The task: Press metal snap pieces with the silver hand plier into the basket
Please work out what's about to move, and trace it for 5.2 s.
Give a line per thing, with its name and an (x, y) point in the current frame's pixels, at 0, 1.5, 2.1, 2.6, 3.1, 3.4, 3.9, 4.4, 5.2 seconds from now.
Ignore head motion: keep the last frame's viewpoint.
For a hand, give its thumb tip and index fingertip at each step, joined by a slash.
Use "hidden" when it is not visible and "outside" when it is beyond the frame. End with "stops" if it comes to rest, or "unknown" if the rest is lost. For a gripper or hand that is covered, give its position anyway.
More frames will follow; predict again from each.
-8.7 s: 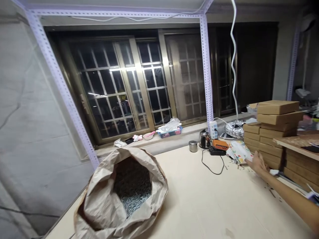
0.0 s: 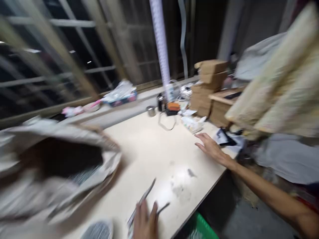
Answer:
silver hand plier: (142, 212) (149, 229) (154, 216) (149, 210) (148, 221) (148, 222) (149, 221) (154, 200) (160, 207)
left hand: (156, 217)/(162, 202) outside (163, 218)/(152, 192) (159, 200)/(156, 197) outside outside outside (147, 238)/outside (146, 227)/(148, 234)
right hand: (199, 144)/(195, 136) (161, 228)/(156, 222) (170, 217)/(151, 191) (160, 206)/(155, 194) (166, 215)/(149, 191) (162, 216)/(160, 209) (159, 207)/(159, 211) (164, 191)/(162, 193) (165, 199)/(165, 201)

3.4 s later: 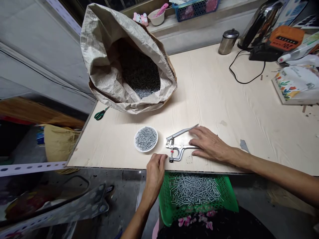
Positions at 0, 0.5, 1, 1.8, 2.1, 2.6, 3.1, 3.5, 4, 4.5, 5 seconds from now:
silver hand plier: (180, 147) (182, 147) (190, 137) (192, 144) (193, 144) (193, 145) (198, 149) (196, 151) (196, 151) (198, 149) (196, 146)
left hand: (165, 154)/(169, 158) (170, 152)/(173, 155) (176, 155)/(175, 154) (180, 150)/(178, 153) (187, 149)/(185, 154) (190, 151)/(186, 154) (191, 158)/(186, 161) (192, 159)/(186, 163) (193, 159)/(187, 163) (200, 154)/(195, 144) (204, 147)/(205, 145)
right hand: (193, 151)/(192, 146) (194, 145)/(192, 146) (204, 137)/(200, 136) (200, 142)/(198, 143) (203, 143)/(201, 144) (205, 143)/(202, 145) (203, 155)/(198, 135) (207, 155)/(197, 131) (206, 153)/(201, 136) (206, 152)/(202, 139) (209, 144)/(210, 146)

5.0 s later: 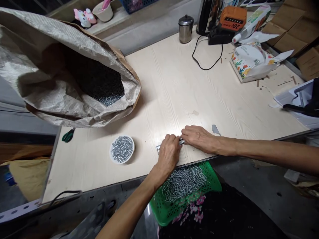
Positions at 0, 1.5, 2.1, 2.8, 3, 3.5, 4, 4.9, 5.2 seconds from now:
silver hand plier: (172, 144) (160, 142) (161, 144) (158, 147) (158, 146) (157, 144) (159, 146) (162, 149) (163, 149)
left hand: (179, 144)/(180, 140) (146, 151)/(147, 155) (178, 163)/(167, 150) (99, 158)/(103, 154) (104, 155)/(108, 151) (118, 154)/(124, 153) (151, 155)/(155, 156) (160, 158)/(159, 165) (160, 158)/(159, 165)
right hand: (184, 139)/(185, 141) (171, 139)/(171, 140) (170, 124)/(164, 126) (167, 142)/(165, 140) (168, 143)/(166, 140) (167, 141)/(168, 142) (171, 141)/(168, 143) (176, 151)/(161, 129) (176, 148)/(161, 127)

